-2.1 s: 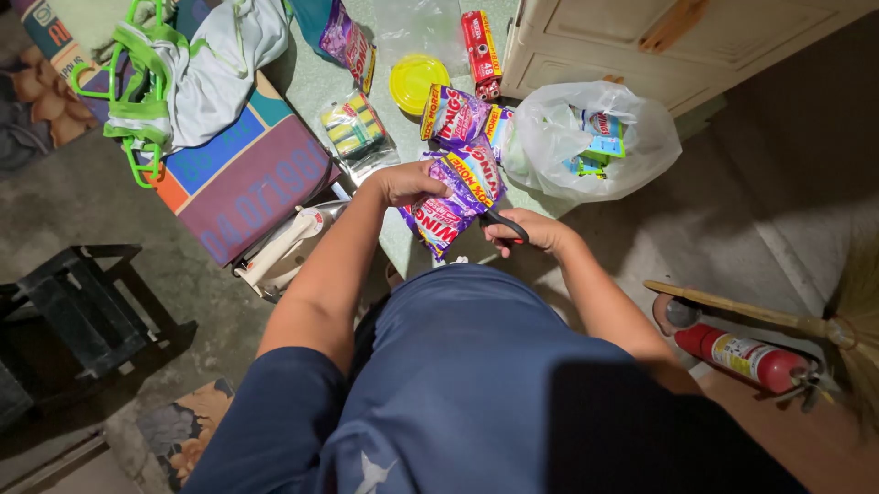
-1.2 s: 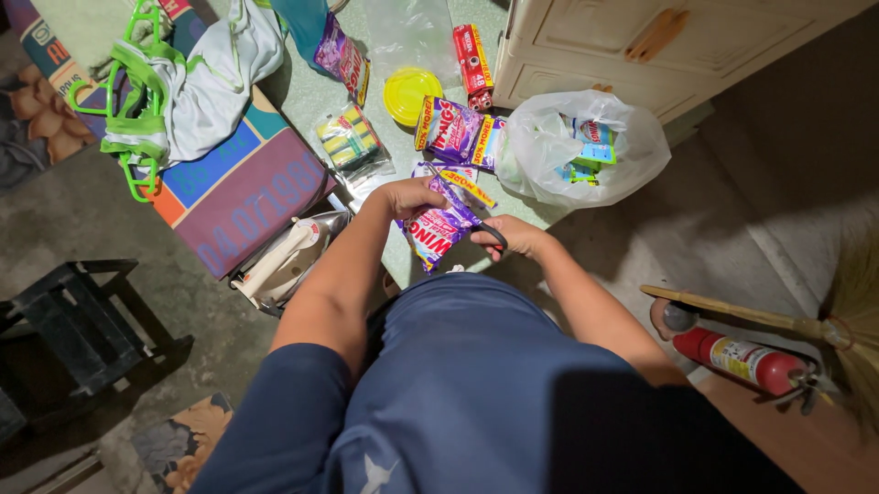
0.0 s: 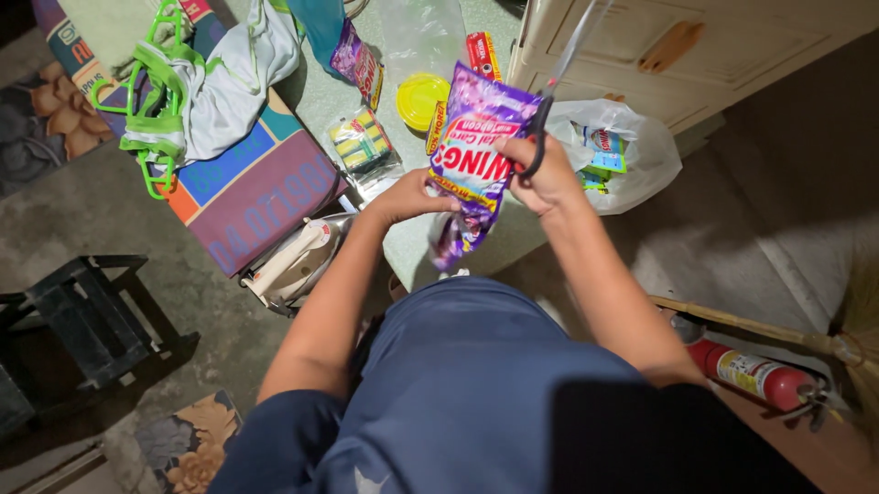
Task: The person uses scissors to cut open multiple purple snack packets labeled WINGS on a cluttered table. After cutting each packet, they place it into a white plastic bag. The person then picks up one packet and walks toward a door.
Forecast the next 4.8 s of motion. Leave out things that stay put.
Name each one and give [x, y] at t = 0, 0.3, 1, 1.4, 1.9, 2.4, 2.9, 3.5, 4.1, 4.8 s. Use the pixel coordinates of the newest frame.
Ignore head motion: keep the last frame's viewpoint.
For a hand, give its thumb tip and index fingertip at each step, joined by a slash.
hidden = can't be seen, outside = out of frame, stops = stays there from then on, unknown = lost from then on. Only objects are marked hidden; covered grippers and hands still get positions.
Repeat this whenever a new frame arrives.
black and red scissors: [545, 104] [564, 101] [529, 200] [539, 207] [543, 196] [532, 204] [524, 215] [515, 224] stops
purple WINGS packet strip: [475, 151] [480, 146] [430, 186] [445, 175] [473, 138] [472, 149] [463, 167] [458, 188] [462, 192] [465, 206]
left hand: [454, 209]/[458, 188] [454, 189]/[463, 176] [431, 148]/[432, 130] [454, 144]/[462, 120] [473, 136]/[484, 108] [468, 149]/[481, 122] [465, 163]/[476, 138] [465, 180]/[480, 151] [470, 180]/[483, 160] [474, 196]/[492, 178]
right hand: [498, 145]/[491, 125] [519, 120]/[522, 110] [528, 216]/[519, 218] [564, 230]/[533, 234] [564, 226]/[533, 221] [551, 235]/[525, 231] [538, 244]/[531, 247] [520, 243]/[516, 250] [515, 238]/[517, 248] [505, 230]/[501, 242]

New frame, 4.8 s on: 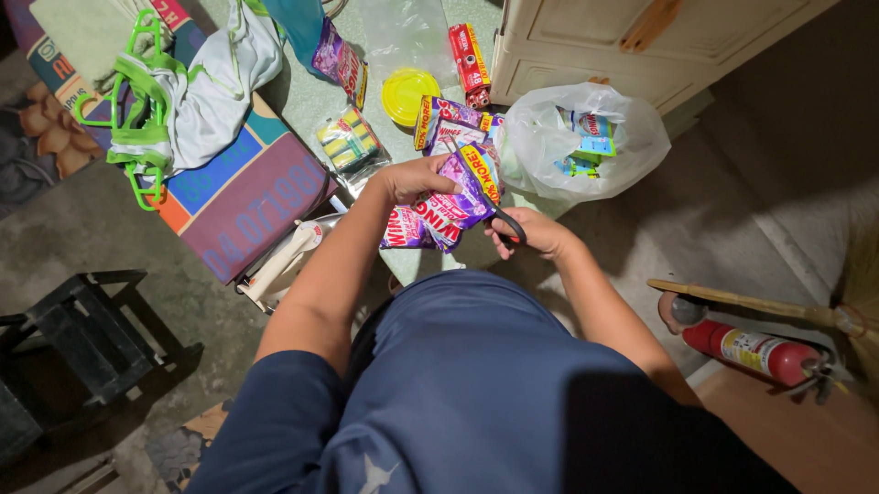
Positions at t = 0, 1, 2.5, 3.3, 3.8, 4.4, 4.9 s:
black and red scissors: [497, 215] [496, 152] [523, 203] [516, 207] [506, 213] [504, 215] [499, 214]
purple WINGS packet strip: [450, 200] [455, 153] [435, 171] [439, 179] [444, 192] [450, 191] [452, 203]
left hand: [459, 190]/[476, 170] [449, 114]/[451, 107] [438, 151]/[444, 123] [441, 167]/[451, 141] [447, 178]/[459, 157] [452, 177]/[466, 158] [458, 184]/[471, 165]
right hand: [492, 221]/[489, 234] [474, 175]/[479, 161] [531, 224]/[523, 224] [519, 228]/[530, 233] [505, 229]/[506, 235] [498, 229]/[505, 235] [489, 221]/[492, 231]

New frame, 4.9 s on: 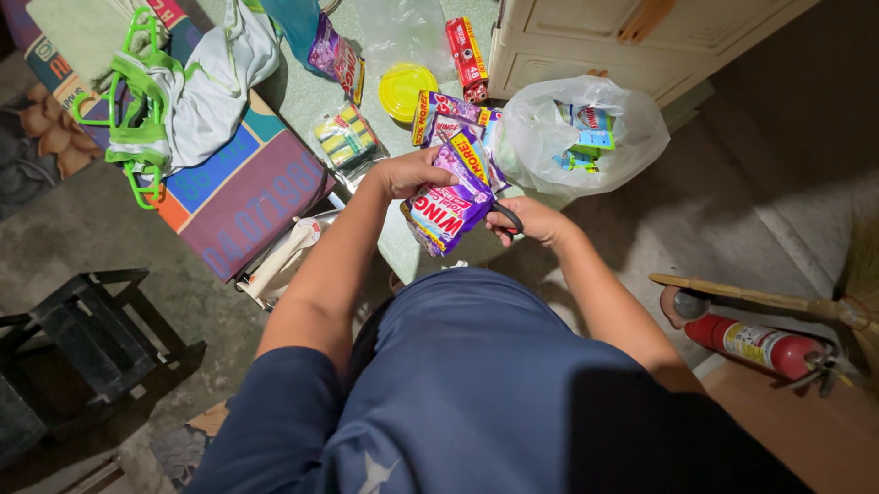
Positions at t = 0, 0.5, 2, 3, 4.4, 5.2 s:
black and red scissors: [499, 210] [497, 170] [517, 194] [502, 198] [500, 205] [494, 213]
purple WINGS packet strip: [450, 199] [447, 172] [434, 156] [434, 161] [451, 177] [448, 194]
left hand: [456, 180]/[470, 160] [439, 146]/[448, 134] [430, 147]/[440, 129] [431, 151]/[445, 137] [451, 169]/[465, 158] [453, 185]/[469, 173]
right hand: [488, 216]/[492, 227] [483, 195]/[485, 183] [525, 220]/[514, 226] [516, 225]/[503, 229] [499, 223]/[498, 228] [485, 227]/[495, 234]

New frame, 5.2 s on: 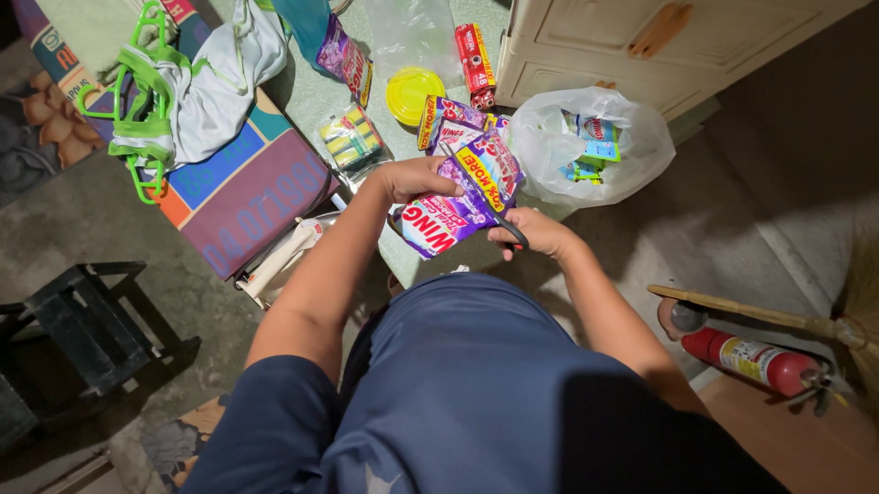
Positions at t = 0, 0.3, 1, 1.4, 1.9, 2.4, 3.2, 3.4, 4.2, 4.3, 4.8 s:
black and red scissors: [501, 222] [483, 219] [483, 226] [445, 246] [438, 227] [537, 215] stops
purple WINGS packet strip: [455, 200] [436, 224] [411, 203] [409, 190] [407, 205] [410, 203] [472, 187] [468, 192] [466, 193] [466, 196] [492, 156]
single purple WINGS packet: hidden [451, 145] [451, 145] [451, 145] [451, 145] [451, 145] [451, 145] [451, 145] [451, 138] [445, 135] [469, 149]
left hand: [460, 192]/[475, 180] [450, 202]/[462, 178] [415, 182]/[417, 176] [415, 174]/[415, 172] [412, 189]/[414, 187] [412, 187]/[416, 184] [462, 173]/[450, 161] [459, 181]/[450, 174] [429, 146]/[437, 157] [424, 143]/[431, 151] [439, 122]/[451, 142]
right hand: [490, 235]/[500, 242] [479, 240]/[488, 245] [492, 251]/[496, 255] [471, 266]/[470, 258] [471, 223]/[471, 214] [491, 180]/[489, 182] [488, 183]/[483, 184] [475, 183]/[468, 184] [482, 187]/[468, 184] [484, 187]/[470, 183] [523, 162]/[507, 149]

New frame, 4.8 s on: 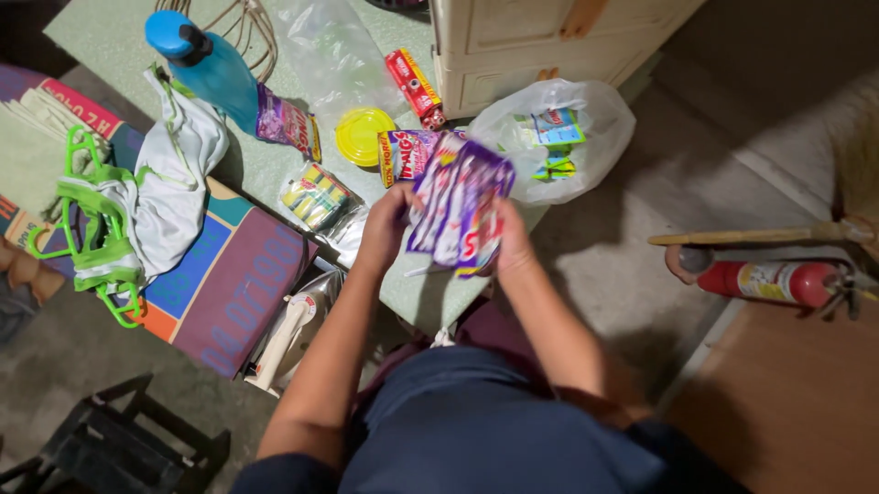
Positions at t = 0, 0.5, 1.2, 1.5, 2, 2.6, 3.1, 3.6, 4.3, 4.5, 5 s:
purple WINGS packet strip: [463, 203] [632, 139] [561, 164] [583, 120] [572, 132] [542, 125] [545, 114] [546, 113] [527, 128] stops
purple WINGS packet strip: [409, 155] [409, 155] [409, 155] [409, 155] [409, 155] [409, 155] [409, 155] [409, 155] [438, 155] [429, 151] [416, 155]
white plastic bag: [556, 137] [554, 113] [563, 123] [549, 139] [577, 132] [556, 126] [571, 124] [562, 121] [543, 124] stops
left hand: [399, 189]/[418, 204] [569, 179]/[566, 138] [512, 139]/[524, 133] [522, 147]/[518, 142] [548, 113]/[558, 110] [505, 94]/[518, 87] [511, 81]/[524, 87] [504, 78]/[515, 73] [444, 160]/[440, 153] [413, 167]/[415, 169] [374, 177]/[385, 178]
right hand: [495, 198]/[475, 189] [682, 136]/[655, 127] [594, 138]/[574, 138] [620, 107]/[597, 97] [599, 131]/[575, 118] [562, 130]/[557, 122] [543, 150]/[534, 123] [566, 109]/[559, 108] [471, 165]/[463, 155] [440, 178]/[427, 159] [392, 194]/[374, 174]

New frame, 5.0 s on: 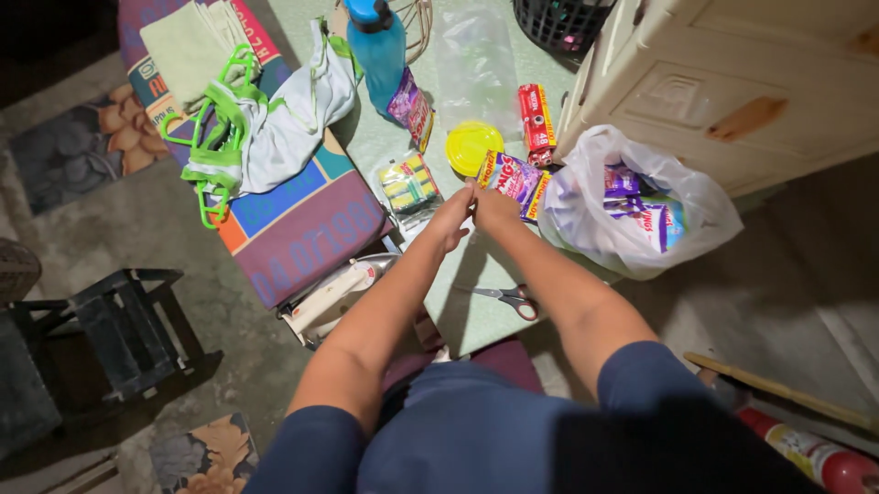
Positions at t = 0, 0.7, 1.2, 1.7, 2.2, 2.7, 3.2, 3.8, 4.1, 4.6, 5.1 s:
purple WINGS packet strip: [514, 182] [514, 158] [506, 214] [479, 209] [500, 195] [547, 184] [602, 195] [558, 218] [543, 205] [540, 195] [486, 242]
left hand: [469, 185]/[476, 190] [466, 212]/[466, 205] [506, 226]/[499, 192] [520, 233]/[507, 185] [481, 182]/[481, 175] [532, 155]/[540, 147] [588, 175]/[594, 171] [534, 186]/[545, 175] [489, 174]/[516, 164] [516, 211]/[522, 204] [470, 247]/[473, 238]
right hand: [476, 206]/[469, 182] [505, 187]/[508, 181] [560, 188]/[562, 183] [518, 221]/[517, 190] [550, 233]/[550, 221] [539, 256]/[541, 223] [559, 209]/[551, 202] [554, 225]/[594, 171] [550, 201]/[559, 178] [589, 187]/[584, 177] [532, 291]/[530, 293]

